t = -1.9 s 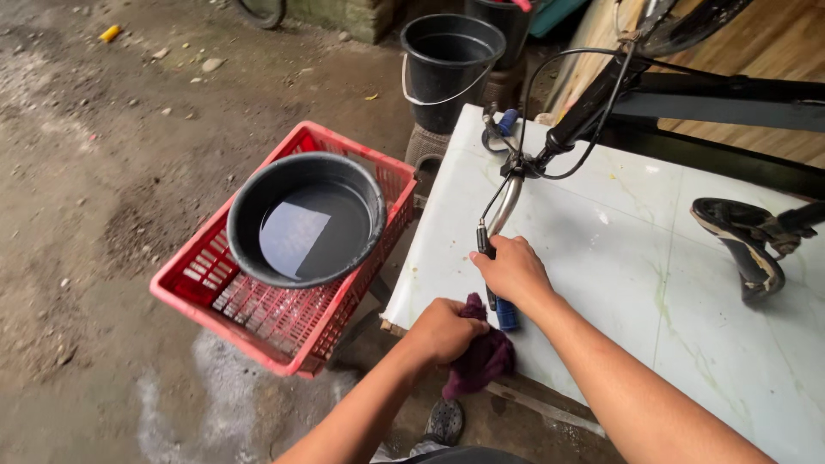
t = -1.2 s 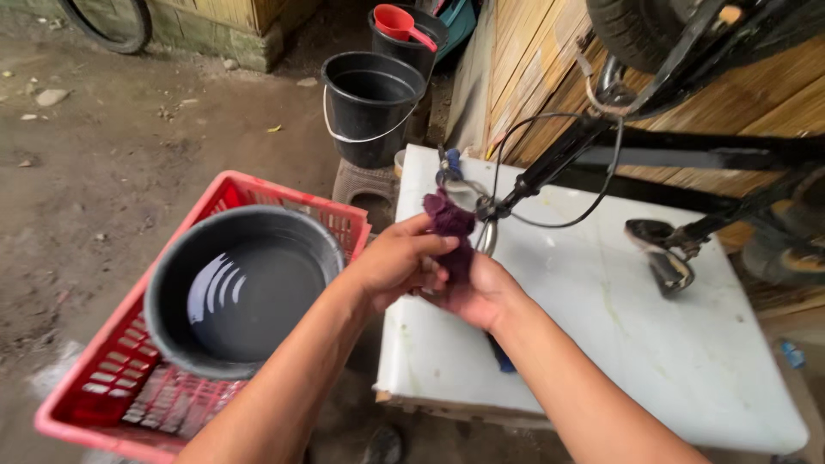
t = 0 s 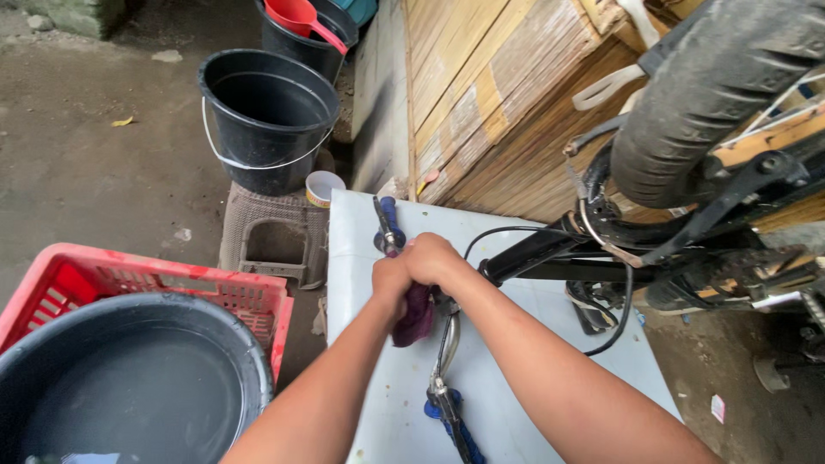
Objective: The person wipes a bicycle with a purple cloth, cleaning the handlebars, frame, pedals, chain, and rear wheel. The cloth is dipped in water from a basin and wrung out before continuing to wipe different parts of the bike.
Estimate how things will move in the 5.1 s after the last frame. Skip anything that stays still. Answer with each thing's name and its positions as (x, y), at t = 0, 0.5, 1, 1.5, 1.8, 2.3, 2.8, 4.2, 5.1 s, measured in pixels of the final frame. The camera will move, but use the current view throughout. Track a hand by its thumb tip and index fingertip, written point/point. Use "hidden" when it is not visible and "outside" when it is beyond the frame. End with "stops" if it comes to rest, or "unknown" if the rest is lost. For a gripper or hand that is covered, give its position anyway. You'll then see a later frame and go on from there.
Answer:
purple cloth: (414, 313) (362, 213) (373, 207) (374, 195) (390, 221) (367, 204) (316, 262) (383, 282) (364, 270)
small black bicycle: (632, 258) (606, 247) (599, 239) (589, 233) (585, 229) (580, 238) (581, 230) (606, 249) (586, 241)
left hand: (413, 236)/(416, 261) (401, 215)/(396, 215) (381, 179)/(376, 172) (387, 235)/(384, 207) (391, 215)/(383, 204) (371, 177)/(365, 177) (294, 225)/(311, 235) (359, 217)/(369, 238) (365, 247)/(378, 241)
right hand: (407, 247)/(417, 261) (388, 247)/(399, 249) (384, 245)/(397, 256) (380, 243)/(393, 251) (383, 240)/(396, 246) (381, 266)/(399, 255) (383, 269)/(386, 258) (406, 274)/(411, 264) (365, 251)/(405, 243)

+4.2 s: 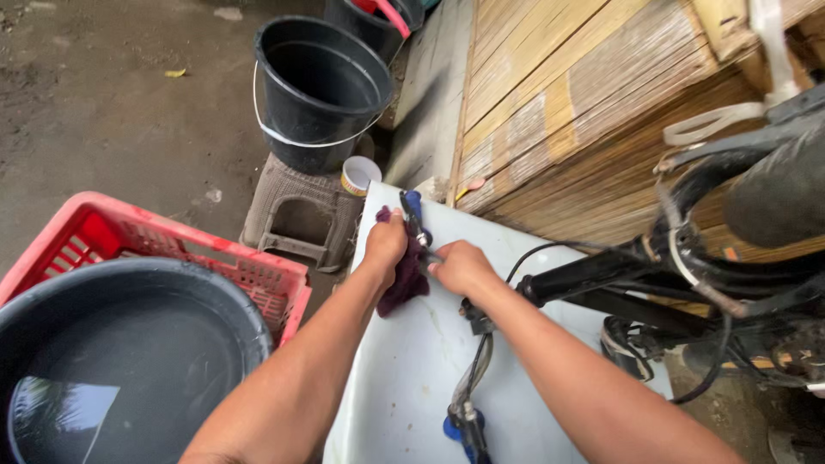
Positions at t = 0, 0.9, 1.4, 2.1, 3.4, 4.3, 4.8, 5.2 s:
purple cloth: (404, 273) (386, 257) (385, 252) (409, 269) (413, 290) (428, 263) (407, 229) (443, 265)
small black bicycle: (651, 286) (635, 274) (636, 270) (651, 281) (634, 304) (620, 292) (630, 315) (654, 309)
left hand: (393, 203)/(398, 226) (391, 234)/(406, 230) (385, 230)/(401, 228) (395, 224)/(409, 224) (403, 212)/(420, 232) (406, 266)/(416, 286) (406, 221)/(417, 248) (403, 218)/(386, 235)
right hand: (429, 270)/(435, 260) (395, 238)/(435, 238) (396, 235)/(429, 238) (399, 236)/(432, 239) (407, 251)/(417, 268) (415, 206)/(430, 223) (405, 238)/(421, 240) (455, 241)/(438, 241)

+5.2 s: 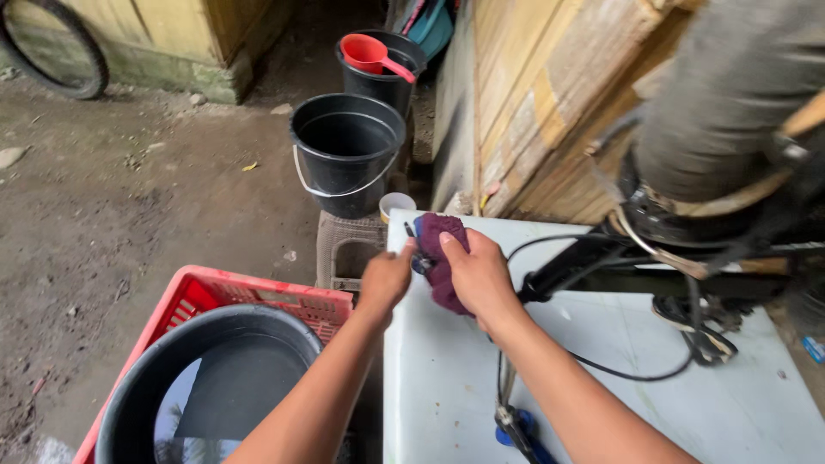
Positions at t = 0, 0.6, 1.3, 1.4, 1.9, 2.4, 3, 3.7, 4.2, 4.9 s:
purple cloth: (442, 258) (498, 247) (512, 407) outside (432, 447) (409, 433) (503, 322) (502, 313) (512, 307) (559, 372)
small black bicycle: (657, 264) (657, 264) (710, 231) (698, 225) (687, 249) (701, 264) (742, 285) (689, 267) (705, 280) (757, 281)
left hand: (409, 230)/(406, 251) (484, 200)/(496, 207) (553, 427)/(507, 408) (529, 416)/(499, 400) (454, 396)/(435, 363) (442, 379)/(413, 360) (532, 391)/(503, 358) (464, 384)/(429, 340) (456, 400)/(425, 338) (483, 385)/(447, 359)
right hand: (444, 235)/(434, 240) (639, 433)/(594, 419) (736, 274)/(734, 265) (729, 271)/(723, 266) (746, 309)/(740, 299) (737, 328)/(741, 326) (503, 324)/(490, 327) (491, 305)/(496, 283) (500, 311)/(496, 277) (540, 405)/(533, 352)

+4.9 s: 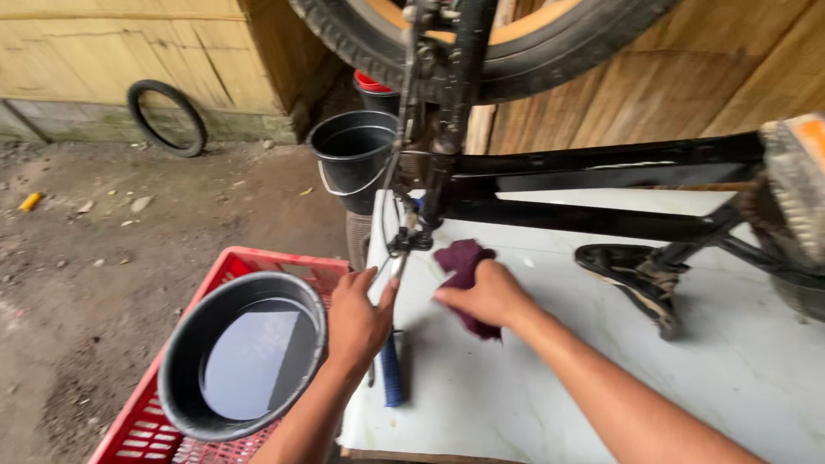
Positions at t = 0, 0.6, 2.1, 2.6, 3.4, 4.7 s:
purple cloth: (464, 277) (272, 350) (284, 358) (271, 392) outside (280, 456)
small black bicycle: (619, 180) (527, 184) stops
left hand: (399, 285)/(377, 269) (229, 340)/(241, 333) (248, 326)/(272, 329) (264, 359)/(274, 342) outside (235, 415)/(258, 447)
right hand: (440, 298)/(447, 265) (287, 306)/(287, 314) (296, 311)/(286, 330) (247, 414)/(256, 395) outside (292, 428)/(298, 412)

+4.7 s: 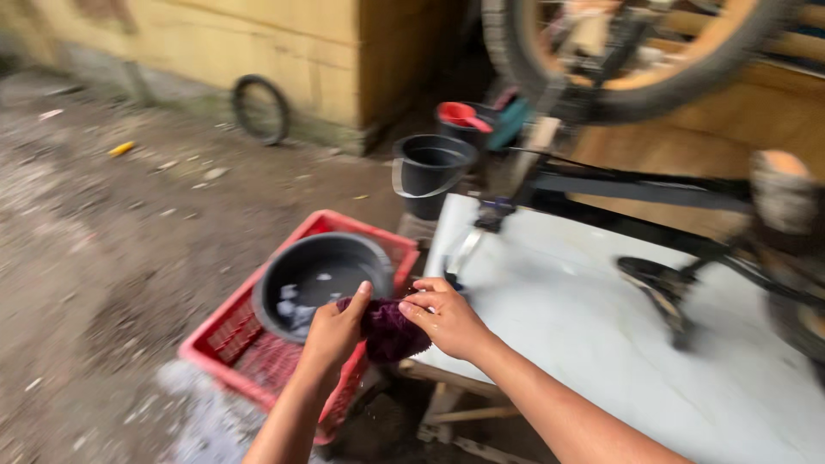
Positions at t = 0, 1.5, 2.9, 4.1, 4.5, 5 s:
purple cloth: (389, 329) outside (810, 187) outside outside (748, 282)
small black bicycle: (683, 204) (694, 168) (759, 185) (732, 181) (725, 178) (741, 185)
left hand: (364, 287)/(372, 320) (772, 246)/(775, 249) outside outside outside (761, 249)/(757, 257)
right hand: (404, 306)/(402, 303) outside (787, 252)/(767, 250) (749, 286)/(750, 298) (754, 288)/(753, 303) (764, 296)/(750, 299)

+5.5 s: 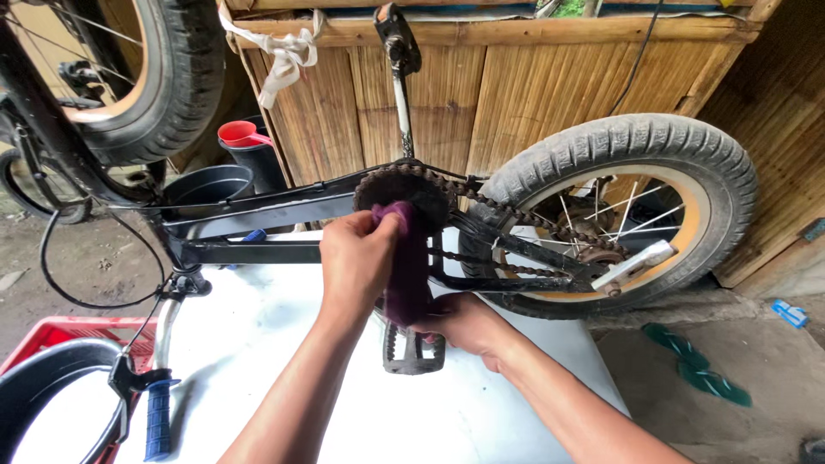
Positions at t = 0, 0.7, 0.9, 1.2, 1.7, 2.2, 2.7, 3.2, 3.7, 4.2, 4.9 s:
purple cloth: (406, 264) (425, 326) (424, 329) (349, 326) (411, 383) (420, 386) (414, 354) (423, 359) (404, 438) (396, 309) (398, 215)
small black bicycle: (355, 213) (363, 220) (365, 219) (365, 222) (361, 228) (361, 228) (360, 226) (363, 227) (359, 223) (367, 212) (349, 217)
left hand: (393, 223)/(393, 237) (432, 316)/(419, 304) (428, 296)/(420, 304) (373, 303)/(388, 299) (415, 321)/(425, 335) (404, 341)/(426, 344) (417, 328)/(403, 331) (407, 317)/(409, 325) (366, 397)/(399, 425) (392, 277)/(397, 276) (429, 231)/(431, 216)
right hand: (417, 327)/(419, 329) (453, 325)/(436, 327) (451, 318)/(444, 330) (449, 331)/(439, 336) (434, 377)/(417, 394) (484, 325)/(465, 321) (434, 330)/(431, 332) (431, 384)/(432, 346) (466, 383)/(464, 383) (455, 301)/(437, 291) (426, 297)/(417, 296)

